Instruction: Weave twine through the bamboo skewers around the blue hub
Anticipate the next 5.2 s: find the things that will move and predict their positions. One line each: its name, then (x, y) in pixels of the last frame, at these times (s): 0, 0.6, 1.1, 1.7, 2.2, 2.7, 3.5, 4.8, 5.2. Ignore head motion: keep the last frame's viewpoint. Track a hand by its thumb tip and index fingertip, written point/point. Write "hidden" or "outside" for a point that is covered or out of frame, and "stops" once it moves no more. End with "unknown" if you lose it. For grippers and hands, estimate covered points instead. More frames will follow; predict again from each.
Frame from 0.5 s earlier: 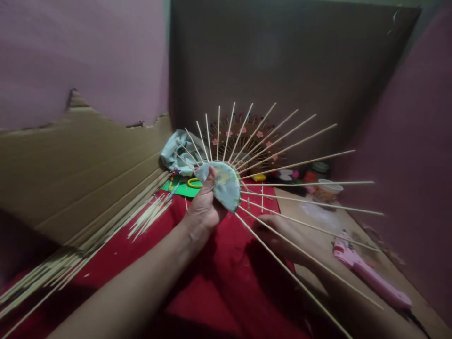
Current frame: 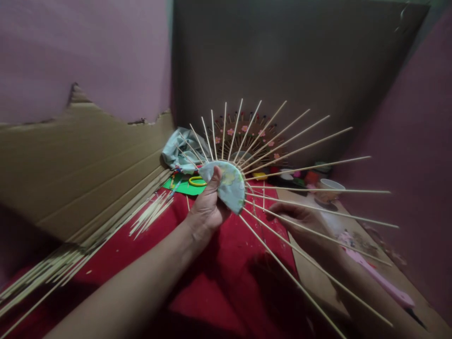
blue half-round hub with bamboo skewers: (230, 183) (242, 189) (244, 187) (244, 189) (247, 188) (235, 180) (220, 170) (231, 176) (234, 179)
thin beige twine: (257, 211) (263, 256) (262, 263) (258, 264) (261, 262) (270, 257) hidden (267, 243) (268, 260)
left hand: (224, 167)/(229, 166) (241, 179)/(244, 186) (252, 187)/(251, 203) (249, 188)/(252, 198) (253, 188)/(256, 203) (243, 182)/(243, 189) (230, 168)/(230, 178) (241, 177)/(244, 184) (241, 185)/(249, 192)
right hand: (270, 215)/(266, 216) (263, 217)/(260, 220) (265, 213)/(272, 226) (263, 213)/(266, 219) (267, 219)/(271, 224) (273, 216)/(272, 223) unknown

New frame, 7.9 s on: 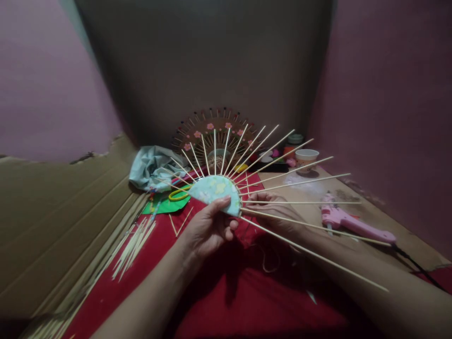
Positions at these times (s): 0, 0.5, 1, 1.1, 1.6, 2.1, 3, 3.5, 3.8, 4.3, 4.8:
blue half-round hub with bamboo skewers: (219, 190) (216, 189) (208, 185) (204, 184) (194, 183) (194, 182) (204, 185) (203, 189) (203, 189) (202, 189) (198, 187)
thin beige twine: hidden hidden (263, 253) (265, 253) (257, 197) (250, 202) (237, 211) (242, 213) (246, 198) (249, 193) (252, 183)
left hand: (229, 201)/(234, 201) (227, 200)/(236, 209) (222, 196)/(223, 196) (217, 193)/(216, 195) (208, 188)/(201, 191) (207, 187)/(201, 191) (212, 190)/(216, 193) (221, 200)/(221, 206) (222, 202)/(217, 208) (219, 200)/(212, 205) (215, 195)/(206, 197)

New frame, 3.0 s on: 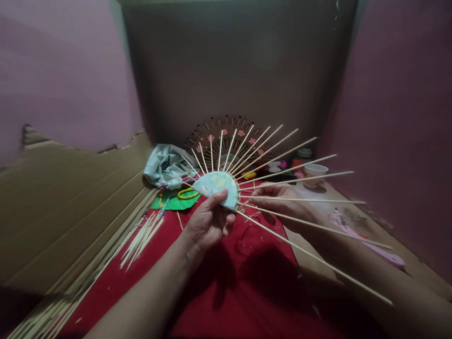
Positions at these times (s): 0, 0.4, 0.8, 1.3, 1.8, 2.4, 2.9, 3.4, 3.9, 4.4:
blue half-round hub with bamboo skewers: (220, 186) (219, 190) (219, 190) (219, 190) (214, 188) (210, 189) (214, 188) (231, 195) (228, 196) (231, 200)
thin beige twine: (251, 215) (256, 217) (258, 204) (263, 199) (267, 190) (281, 189) (272, 190) (254, 206) (252, 204) (253, 208)
left hand: (226, 193)/(230, 195) (235, 203)/(235, 209) (236, 205)/(231, 210) (234, 202)/(227, 206) (229, 198)/(221, 198) (228, 198)/(219, 195) (225, 197)/(222, 198) (237, 210)/(247, 217) (236, 207)/(245, 218) (239, 214)/(246, 228)
right hand: (250, 199)/(253, 204) (249, 201)/(255, 205) (261, 194)/(264, 199) (274, 189)/(280, 194) (289, 182)/(292, 186) (301, 179)/(321, 184) (289, 181)/(297, 187) (269, 187)/(259, 186) (255, 203)/(253, 204) (251, 203)/(251, 203)

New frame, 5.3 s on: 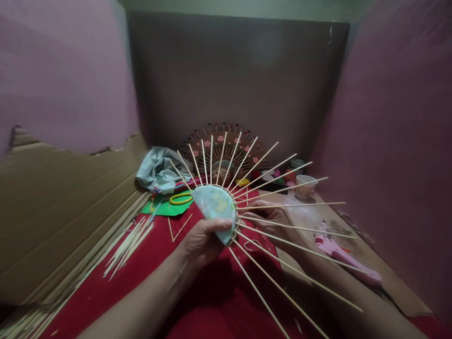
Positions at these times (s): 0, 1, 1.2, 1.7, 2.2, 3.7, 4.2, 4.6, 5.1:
blue half-round hub with bamboo skewers: (219, 207) (204, 198) (204, 198) (203, 198) (208, 198) (224, 211) stops
thin beige twine: (251, 244) (264, 197) (263, 197) (266, 196) (263, 202) (244, 214) stops
left hand: (232, 224)/(233, 209) (215, 212)/(215, 200) (216, 212)/(216, 197) (215, 210)/(213, 197) (216, 213)/(217, 201) (232, 228)/(241, 218) (231, 233)/(240, 222) (233, 231)/(240, 217) (235, 226)/(242, 217)
right hand: (242, 214)/(242, 216) (280, 191)/(284, 198) (283, 193)/(288, 201) (286, 186)/(296, 194) (280, 190)/(288, 200) (246, 214)/(244, 219) unknown

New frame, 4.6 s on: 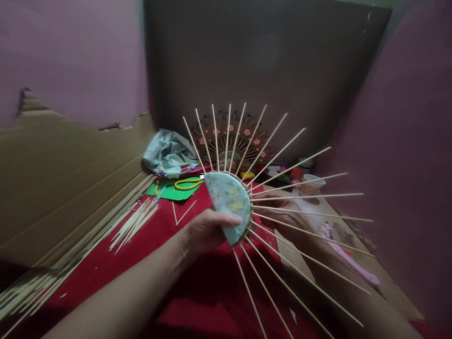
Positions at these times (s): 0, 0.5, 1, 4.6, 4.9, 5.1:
blue half-round hub with bamboo skewers: (232, 202) (230, 201) (225, 197) (230, 214) (228, 212) (225, 212)
thin beige twine: (254, 206) (253, 206) (259, 198) hidden (253, 205) (260, 198)
left hand: (240, 221)/(247, 208) (241, 216)/(249, 209) (233, 210)/(239, 201) (231, 215)/(240, 208) (230, 213)/(238, 205) (228, 211)/(237, 204)
right hand: (260, 205)/(253, 197) (258, 208)/(253, 204) (270, 194)/(271, 198) unknown

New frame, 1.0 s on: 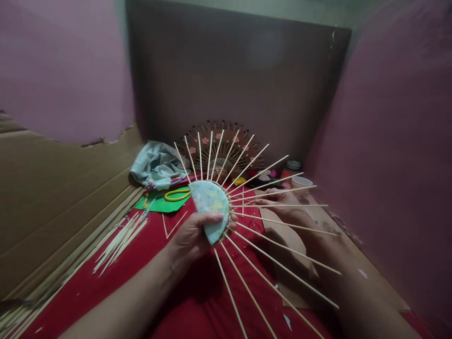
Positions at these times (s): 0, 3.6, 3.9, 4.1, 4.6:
blue half-round hub with bamboo skewers: (213, 206) (219, 224) (216, 222) (214, 221) (211, 217)
thin beige twine: (247, 204) hidden (242, 212) (248, 205) (261, 195)
left hand: (222, 218)/(227, 209) (219, 224)/(228, 216) (218, 222)/(227, 214) (216, 220)/(225, 212) (212, 216)/(218, 209)

